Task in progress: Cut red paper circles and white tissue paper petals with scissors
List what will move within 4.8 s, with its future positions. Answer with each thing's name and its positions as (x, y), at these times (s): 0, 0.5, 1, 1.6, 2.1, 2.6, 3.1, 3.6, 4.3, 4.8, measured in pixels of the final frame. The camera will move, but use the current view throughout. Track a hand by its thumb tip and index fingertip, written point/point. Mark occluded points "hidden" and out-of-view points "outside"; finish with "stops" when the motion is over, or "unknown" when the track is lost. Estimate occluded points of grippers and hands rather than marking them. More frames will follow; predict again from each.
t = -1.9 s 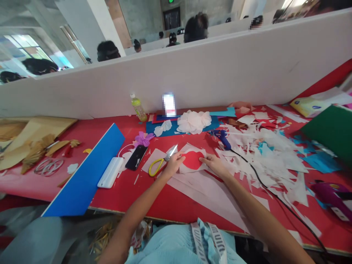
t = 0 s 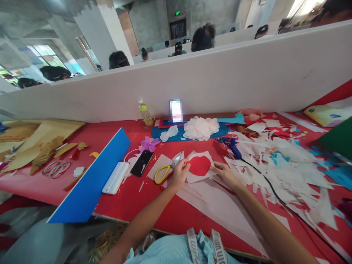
scissors with yellow and red handles: (171, 167) (171, 167) (171, 167) (171, 167) (170, 169) (175, 166) (181, 165) stops
red paper circle with white tissue paper: (199, 166) (199, 165) (200, 164) (201, 165) (203, 163) (207, 160) stops
left hand: (189, 164)/(190, 161) (189, 164)/(189, 160) (190, 164)/(190, 161) (178, 162)/(179, 162) (171, 173)/(166, 172) (170, 172)/(173, 167) (179, 170)/(179, 165) stops
right hand: (209, 167)/(206, 169) (205, 170)/(206, 174) (208, 167)/(211, 175) (209, 167)/(217, 174) (211, 165)/(221, 172) (215, 162)/(218, 168) (214, 164)/(218, 170) (214, 164)/(219, 171) (213, 164)/(220, 171) (212, 164)/(215, 170)

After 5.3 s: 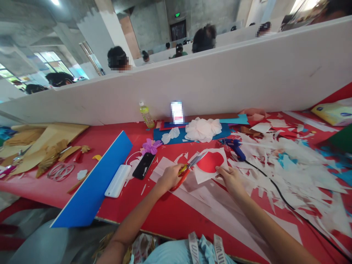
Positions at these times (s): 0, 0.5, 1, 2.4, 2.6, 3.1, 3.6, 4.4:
red paper circle with white tissue paper: (210, 163) (210, 163) (208, 165) (204, 169) stops
left hand: (186, 175)/(187, 169) (184, 173)/(186, 168) (183, 172)/(186, 167) (182, 173)/(186, 166) (183, 172)/(185, 166) (183, 173)/(184, 170) (180, 170)/(181, 163) (182, 169)/(181, 168)

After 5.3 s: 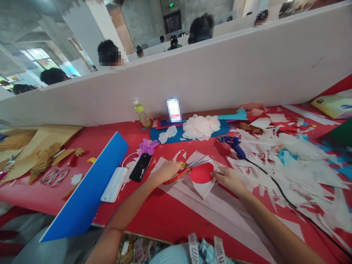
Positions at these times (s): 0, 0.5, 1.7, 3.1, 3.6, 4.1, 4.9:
scissors with yellow and red handles: (187, 166) (187, 167) (177, 162) (179, 160) (179, 160) (179, 160) (179, 164)
red paper circle with white tissue paper: (201, 174) (202, 173) (202, 174) (201, 165) (202, 162) (205, 162) (208, 163)
left hand: (180, 173)/(181, 169) (180, 173)/(180, 172) (178, 167)/(172, 164) (199, 163)/(191, 165) (199, 158)/(194, 165) (202, 158)/(199, 165) (175, 175)/(174, 164)
right hand: (211, 173)/(217, 181) (211, 173)/(217, 181) (210, 174)/(217, 180) (206, 164)/(218, 172) (207, 161)/(206, 169) (211, 161)/(213, 169) (214, 162)/(221, 170)

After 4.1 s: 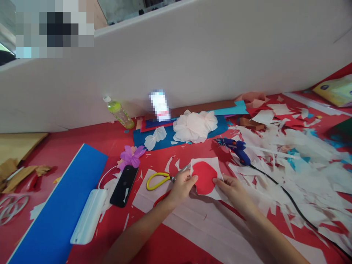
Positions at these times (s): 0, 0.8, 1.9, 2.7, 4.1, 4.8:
scissors with yellow and red handles: (171, 179) (172, 182) (166, 162) (177, 175) (176, 177) (180, 175)
red paper circle with white tissue paper: (204, 178) (208, 179) (208, 181) (208, 184) stops
left hand: (200, 175)/(196, 181) (167, 197)/(166, 179) (164, 177)/(168, 159) (168, 183)/(178, 171) (169, 183)/(174, 176) (173, 182)/(179, 174)
right hand: (212, 179)/(214, 188) (216, 179)/(225, 188) (218, 180)/(223, 189) (217, 181)/(227, 191) (215, 184)/(227, 193) (215, 185)/(225, 194)

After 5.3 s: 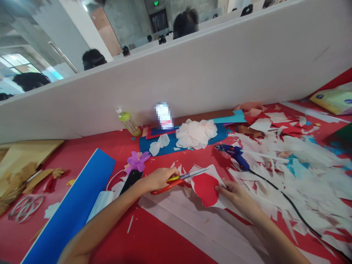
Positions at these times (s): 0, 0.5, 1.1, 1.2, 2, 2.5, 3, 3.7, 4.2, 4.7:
scissors with yellow and red handles: (180, 178) (183, 178) (183, 177) (181, 174) (172, 169) stops
red paper circle with white tissue paper: (206, 188) (205, 189) (205, 189) (205, 189) (203, 191) (201, 191) (206, 177) stops
left hand: (174, 183)/(178, 179) (177, 182)/(182, 179) (178, 182)/(180, 178) (178, 181)/(179, 176) (187, 181)/(190, 170) (198, 181)/(192, 186) (196, 169)/(192, 175) (199, 169)/(193, 175) unknown
right hand: (214, 186)/(224, 195) (213, 188)/(222, 196) (213, 189)/(222, 195) (213, 188)/(222, 195) (211, 191)/(220, 198) (210, 189)/(217, 198) (217, 182)/(221, 188) (213, 181)/(224, 195) stops

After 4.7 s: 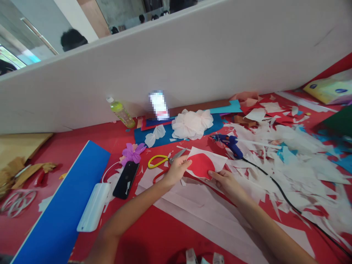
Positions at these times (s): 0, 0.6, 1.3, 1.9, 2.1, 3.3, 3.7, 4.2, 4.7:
scissors with yellow and red handles: (168, 159) (168, 159) (166, 163) (172, 167) (174, 167) (176, 168) stops
left hand: (194, 160)/(193, 165) (186, 164)/(189, 166) (166, 171)/(160, 166) (166, 174)/(172, 164) (171, 174)/(176, 164) (170, 175)/(173, 170) (171, 174)/(174, 169) (172, 173)/(172, 171) (173, 173)/(176, 168)

